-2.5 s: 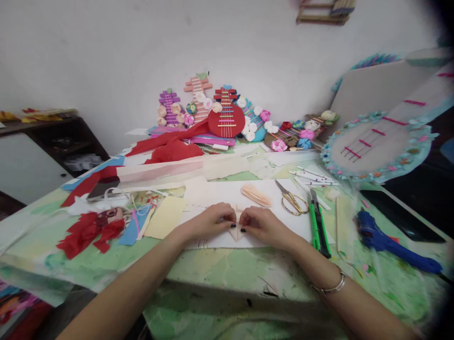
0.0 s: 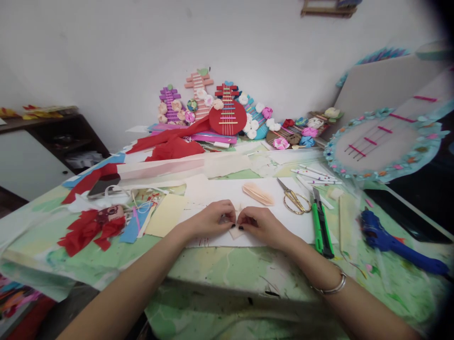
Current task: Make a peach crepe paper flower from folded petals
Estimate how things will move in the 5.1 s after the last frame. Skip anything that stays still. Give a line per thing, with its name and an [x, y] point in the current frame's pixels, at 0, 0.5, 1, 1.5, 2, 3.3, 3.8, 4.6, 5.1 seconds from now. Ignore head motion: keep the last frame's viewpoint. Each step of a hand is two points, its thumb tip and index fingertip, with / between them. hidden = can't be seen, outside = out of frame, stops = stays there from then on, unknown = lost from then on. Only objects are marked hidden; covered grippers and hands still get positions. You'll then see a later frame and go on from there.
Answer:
left hand: [231, 223]/[234, 225] [231, 223]/[235, 225] [232, 223]/[235, 225] [227, 254]/[240, 234] [232, 264]/[234, 231] unknown

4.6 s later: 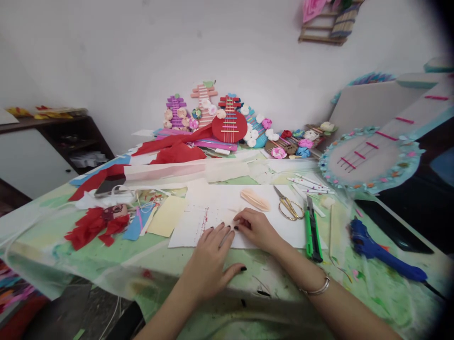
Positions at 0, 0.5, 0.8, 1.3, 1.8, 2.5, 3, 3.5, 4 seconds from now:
left hand: [241, 264]/[238, 232] [240, 264]/[237, 234] [240, 264]/[237, 234] [238, 263]/[238, 235] [237, 262]/[237, 235] [237, 262]/[238, 233] [234, 260]/[235, 241] [236, 259]/[234, 224] [225, 240]/[231, 221]
right hand: [240, 225]/[234, 224] [243, 227]/[242, 228] [242, 226]/[242, 228] [241, 225]/[243, 228] [241, 226]/[244, 224] [242, 230]/[235, 236] [242, 230]/[236, 236] [243, 237]/[230, 237] [243, 239]/[233, 243]

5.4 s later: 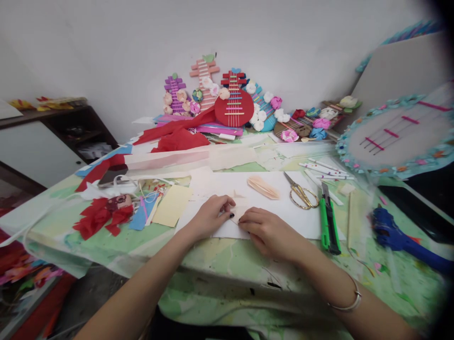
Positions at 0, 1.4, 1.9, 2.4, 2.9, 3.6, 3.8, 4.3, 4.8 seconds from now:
right hand: [251, 232]/[239, 234] [247, 234]/[238, 231] [249, 232]/[239, 231] [254, 211]/[245, 211] [247, 209]/[240, 210] [253, 209]/[248, 209] stops

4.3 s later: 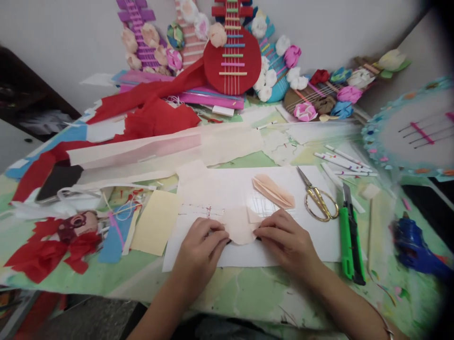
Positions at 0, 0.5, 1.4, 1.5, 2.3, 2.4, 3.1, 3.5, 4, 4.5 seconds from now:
left hand: [224, 237]/[229, 238] [221, 234]/[225, 236] [223, 231]/[224, 235] [223, 231]/[224, 235] [227, 238]/[237, 233] [229, 245]/[239, 235] [230, 255]/[241, 235] [229, 255]/[234, 236] [226, 251]/[221, 226] [206, 210]/[225, 203]
right hand: [264, 234]/[254, 234] [262, 234]/[254, 233] [259, 227]/[257, 230] [259, 227]/[257, 229] [261, 232]/[250, 229] [260, 236]/[249, 231] [259, 255]/[246, 235] [262, 253]/[256, 239] [252, 279]/[241, 257] [256, 213]/[240, 210]

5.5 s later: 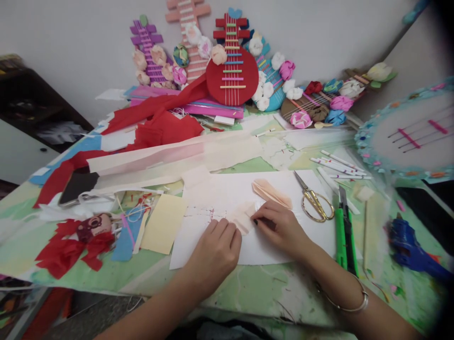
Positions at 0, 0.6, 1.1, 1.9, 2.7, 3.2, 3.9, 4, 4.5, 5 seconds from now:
left hand: [237, 238]/[237, 239] [230, 227]/[237, 231] [228, 234]/[235, 232] [227, 234]/[231, 233] [223, 230]/[226, 233] [224, 232]/[232, 227] [233, 247]/[241, 230] [232, 248]/[240, 230] [231, 251]/[235, 234] [225, 254]/[228, 240]
right hand: [260, 219]/[251, 222] [261, 217]/[252, 216] [261, 216]/[255, 218] [259, 220]/[256, 222] [257, 217]/[257, 222] [257, 218]/[257, 221] [252, 233]/[243, 228] [252, 235]/[241, 226] [261, 231]/[251, 221] [262, 228]/[253, 221]

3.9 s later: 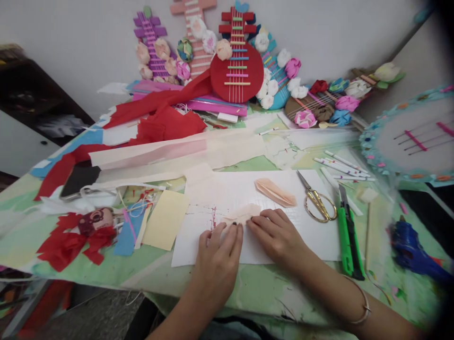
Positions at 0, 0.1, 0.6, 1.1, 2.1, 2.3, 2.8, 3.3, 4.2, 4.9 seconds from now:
peach crepe paper petal: [243, 214] [242, 214] [241, 217] [240, 218] [253, 200] [251, 197] [253, 201] [256, 199] [248, 194] [247, 190]
left hand: [235, 245]/[243, 228] [234, 246]/[243, 228] [233, 248]/[238, 232] [227, 252]/[231, 238] [250, 210]/[248, 204] [250, 195]/[245, 203] [250, 198]/[249, 204] [241, 198]/[247, 195] [244, 190]/[238, 180] [254, 200]/[249, 199]
right hand: [255, 231]/[246, 226] [255, 234]/[244, 224] [264, 230]/[254, 220] [265, 227]/[256, 219] [257, 212]/[254, 199] [255, 211]/[251, 201] [260, 200]/[257, 202] [270, 203]/[266, 199] [258, 204]/[255, 196] [251, 210]/[246, 209]

